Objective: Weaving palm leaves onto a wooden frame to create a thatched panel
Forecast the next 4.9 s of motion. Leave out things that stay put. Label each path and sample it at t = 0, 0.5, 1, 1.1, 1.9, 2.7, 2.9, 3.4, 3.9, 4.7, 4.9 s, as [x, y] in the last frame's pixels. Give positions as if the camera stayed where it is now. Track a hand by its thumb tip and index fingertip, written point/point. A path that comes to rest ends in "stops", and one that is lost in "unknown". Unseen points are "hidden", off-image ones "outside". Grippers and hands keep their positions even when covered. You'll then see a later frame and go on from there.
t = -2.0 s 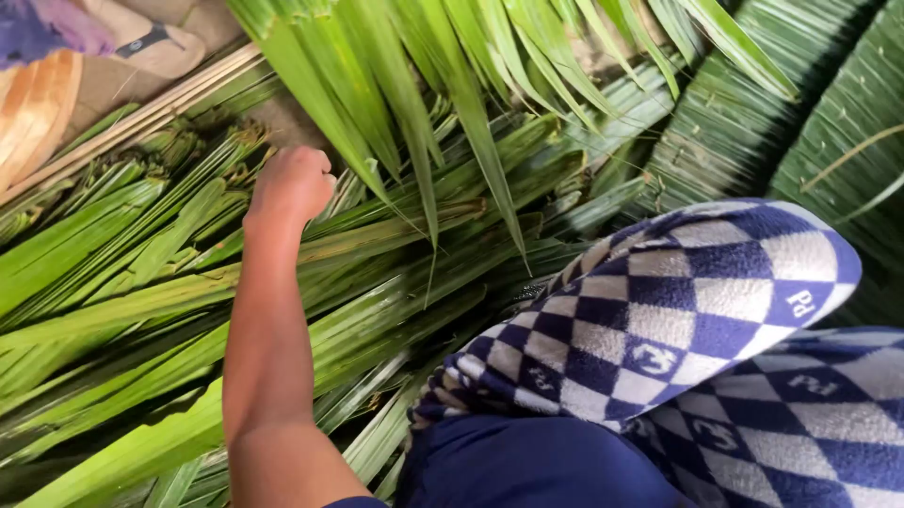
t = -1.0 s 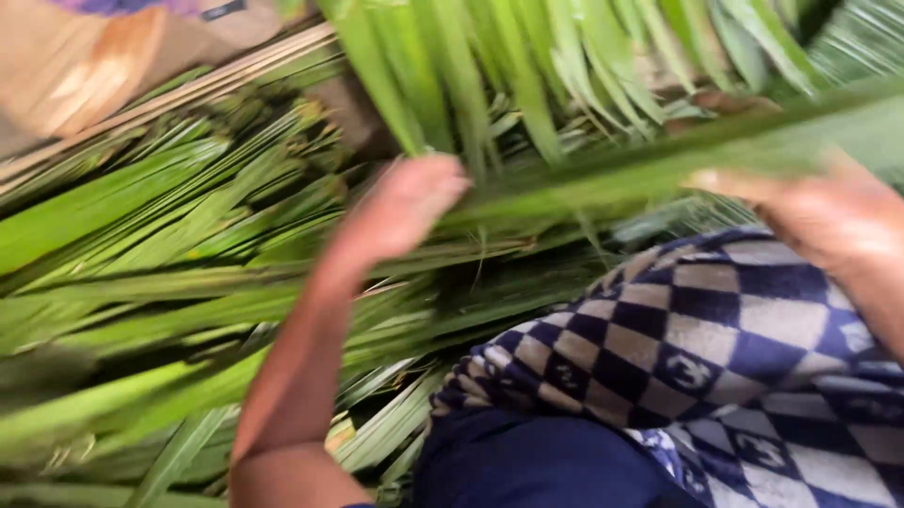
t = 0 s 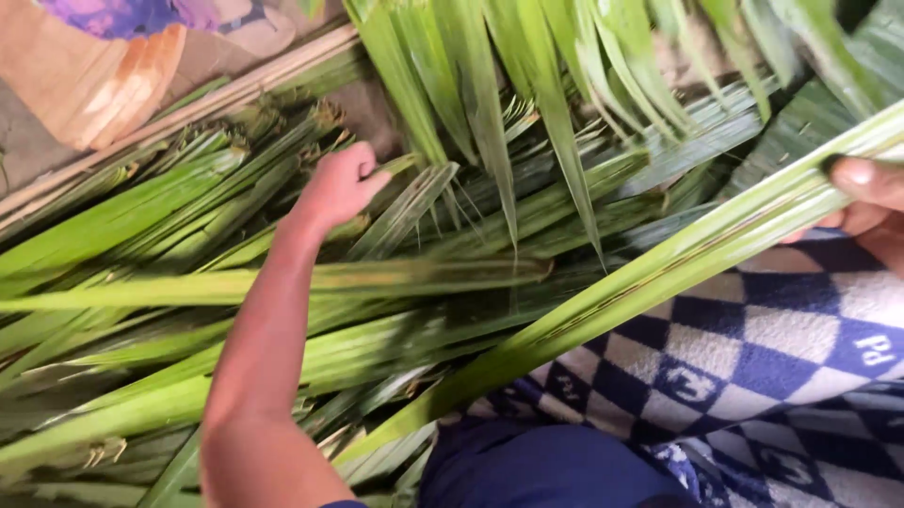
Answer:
long ridged green palm leaf: [636, 282] [686, 243] [635, 275] [674, 282] [674, 294] [700, 295] [691, 295] [697, 294] [708, 303] outside outside
long bright green palm leaf: [254, 247] [426, 235] [543, 218] [630, 237] [680, 277] [702, 262] [708, 278] [700, 294] [720, 297] outside outside
left hand: [381, 180]/[360, 180] [510, 207]/[511, 198] [610, 122]/[612, 119] [704, 135]/[712, 133] [801, 108]/[793, 122] [831, 76]/[833, 79] [833, 91]/[840, 92] [828, 82]/[850, 73] [859, 90]/[871, 89] outside [900, 416]/[867, 358]
right hand: [847, 178]/[802, 181] [886, 168]/[844, 160] [810, 190]/[794, 182] [789, 239]/[765, 161] [787, 218]/[769, 211] [781, 231]/[772, 228] [772, 229]/[763, 226] [807, 209]/[787, 214] [793, 213]/[785, 210] outside outside

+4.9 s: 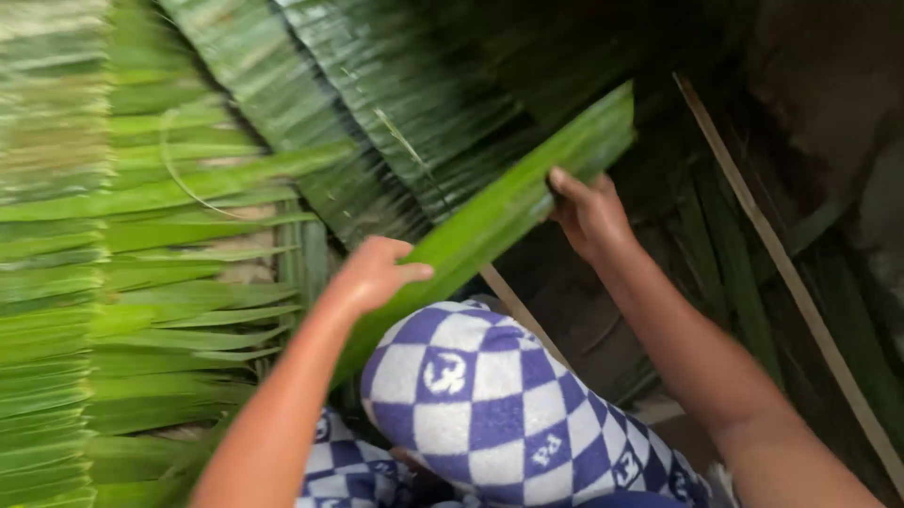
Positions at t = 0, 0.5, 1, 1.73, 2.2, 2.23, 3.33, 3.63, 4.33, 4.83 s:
long ridged green palm leaf: [480, 240] [480, 263] [472, 259] [450, 270] [467, 251] [465, 250] [537, 221] [522, 222] [522, 212] [514, 209]
long bright green palm leaf: [470, 229] [475, 254] [467, 250] [445, 264] [457, 248] [453, 249] [530, 211] [518, 214] [515, 204] [508, 202]
thatched palm panel on a wooden slat: [417, 85] [417, 85] [417, 85] [417, 85] [417, 85] [417, 85] [417, 85] [417, 85] [417, 85] [437, 155]
left hand: [434, 278]/[408, 262] [461, 262]/[448, 260] [461, 255]/[445, 254] [449, 254]/[434, 253] [491, 272]/[450, 259] [487, 271]/[448, 262] [465, 251]/[458, 252] [463, 244]/[458, 246] [456, 260]/[454, 271] [427, 225]/[425, 236]
right hand: [556, 178]/[562, 166] [547, 217]/[556, 223] [537, 211]/[535, 217] [466, 240]/[479, 240] [471, 231]/[480, 230] [473, 234]/[478, 235] [635, 177]/[614, 175] [513, 246]/[498, 250] [468, 231]/[482, 227] [460, 227]/[473, 218]

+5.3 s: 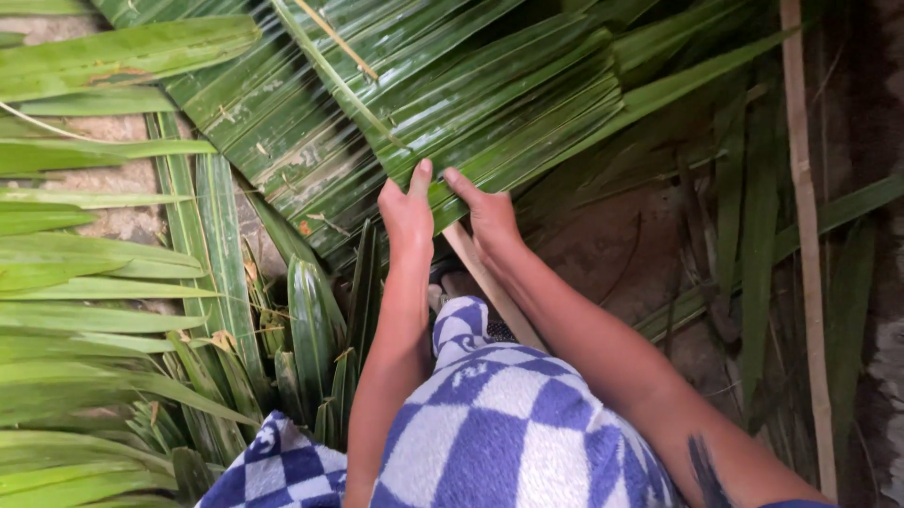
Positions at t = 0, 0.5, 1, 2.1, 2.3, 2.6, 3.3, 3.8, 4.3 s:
thatched palm panel on a wooden slat: [424, 49] [443, 8] [425, 16] [432, 29] [437, 29] [435, 24] [423, 29] [424, 34] [433, 40]
thin pale stitching strip: [304, 35] [304, 35] [280, 18] [445, 160] [456, 159] [430, 162] [415, 137] [419, 154] [412, 158]
left hand: [424, 164]/[417, 163] [430, 154]/[412, 152] [366, 87]/[354, 72] [425, 169]/[424, 166] [427, 171]/[425, 169] [433, 170]/[423, 171] [434, 203]/[434, 196] [429, 198]/[436, 195] [436, 196]/[440, 198]
right hand: [440, 177]/[459, 169] [440, 153]/[469, 170] [451, 166]/[477, 179] [457, 164]/[474, 172] [453, 170]/[469, 170] [457, 166]/[477, 175] [461, 166]/[477, 173] [456, 166]/[477, 173] [451, 162]/[478, 174]

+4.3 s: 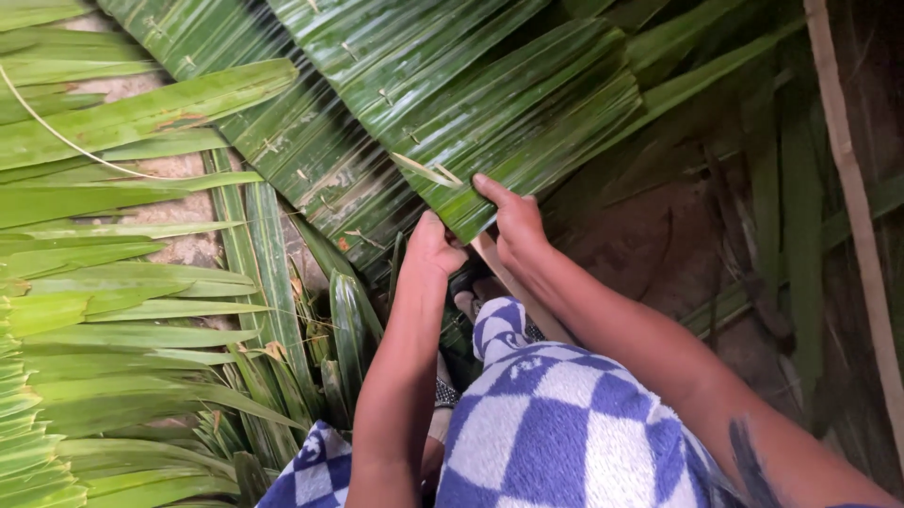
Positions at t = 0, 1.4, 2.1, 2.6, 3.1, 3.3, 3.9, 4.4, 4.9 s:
thatched palm panel on a wooden slat: [431, 56] [431, 73] [430, 75] [423, 75] [418, 52] [414, 37] [415, 41] [416, 41] [412, 49]
thin pale stitching strip: [424, 169] [434, 168] [434, 167] [429, 173] [409, 163] [410, 166] [422, 286] [339, 186] [351, 212]
left hand: [448, 204]/[453, 206] [454, 194]/[453, 195] [451, 198]/[455, 194] [450, 201]/[457, 193] [457, 221]/[450, 212] [459, 217]/[457, 216] [350, 294]/[336, 278] [323, 259]/[323, 250] [297, 180]/[284, 169]
right hand: [459, 170]/[486, 180] [472, 185]/[483, 186] [458, 178]/[490, 186] [458, 178]/[490, 184] [476, 176]/[500, 186] [474, 181]/[495, 187] [477, 185]/[474, 185] [477, 187]/[475, 191] [476, 188]/[473, 195]

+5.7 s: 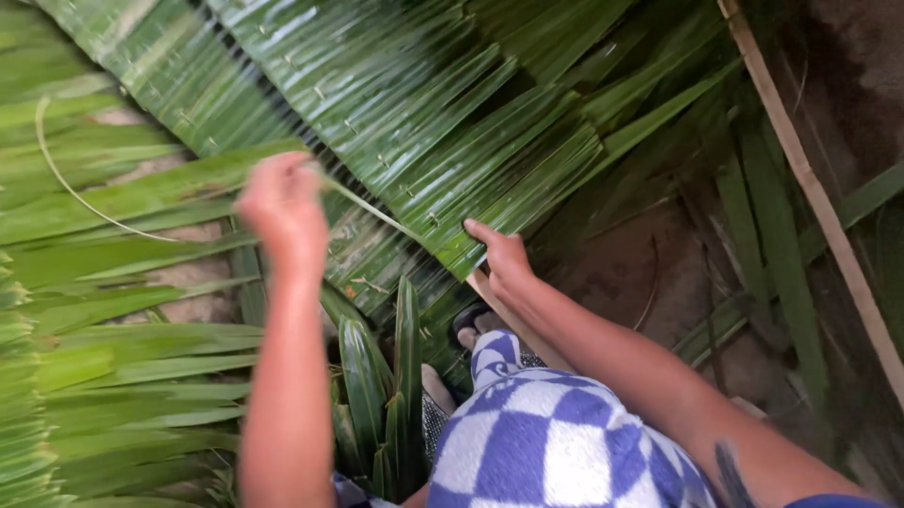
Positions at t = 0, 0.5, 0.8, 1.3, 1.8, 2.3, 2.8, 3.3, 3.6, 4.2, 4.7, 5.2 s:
long ridged green palm leaf: [534, 200] [532, 191] [530, 198] [532, 197] [528, 190] [526, 195] [530, 193] [525, 187] [520, 190] stops
thatched palm panel on a wooden slat: [395, 92] [410, 97] [409, 104] [411, 105] [406, 103] [402, 102] [410, 111] [408, 114] [405, 113] [403, 110] [399, 116] [392, 90]
thin pale stitching strip: [360, 202] [416, 189] [406, 203] [408, 206] [391, 196] [379, 216] [383, 205] [373, 208] [404, 181] [379, 164] [429, 162] [379, 160]
left hand: [310, 165]/[306, 161] [398, 161]/[398, 163] [383, 154]/[389, 159] [397, 170]/[395, 170] [460, 269]/[450, 250] [458, 273]/[458, 285] [429, 202]/[390, 201] [450, 265]/[436, 244] [455, 264]/[462, 273] [446, 235]/[461, 258] [468, 256]/[473, 270] [451, 246]/[461, 263]
right hand: [455, 219]/[487, 228] [459, 215]/[481, 218] [463, 214]/[488, 222] [445, 215]/[474, 223] [454, 216]/[478, 225] [454, 225]/[475, 230] [457, 212]/[484, 225] [456, 215]/[476, 223] [449, 220]/[470, 228] [455, 238]/[455, 266] [457, 237]/[456, 268] [465, 231]/[459, 258]

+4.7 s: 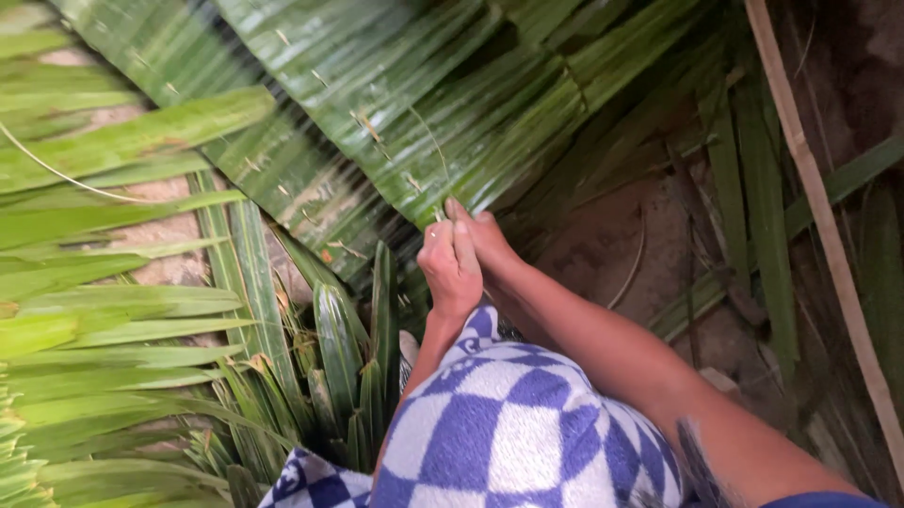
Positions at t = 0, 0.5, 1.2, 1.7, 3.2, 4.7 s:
long ridged green palm leaf: [514, 158] [517, 160] [520, 168] [508, 181] [499, 189] hidden
long bright green palm leaf: [506, 148] [508, 149] [512, 157] [499, 171] [490, 180] hidden
thatched palm panel on a wooden slat: [388, 73] [380, 44] [381, 31] [373, 41] [368, 52] [638, 27]
thin pale stitching strip: [421, 124] [368, 121] [394, 142] stops
left hand: [460, 223]/[465, 238] [442, 212]/[453, 231] [431, 221]/[422, 199] [378, 157]/[377, 148] [336, 134]/[361, 132] outside
right hand: [452, 206]/[451, 238] [460, 199]/[454, 228] [479, 218]/[496, 239] [502, 37]/[508, 20] [453, 84]/[460, 43] [678, 325]/[668, 339]

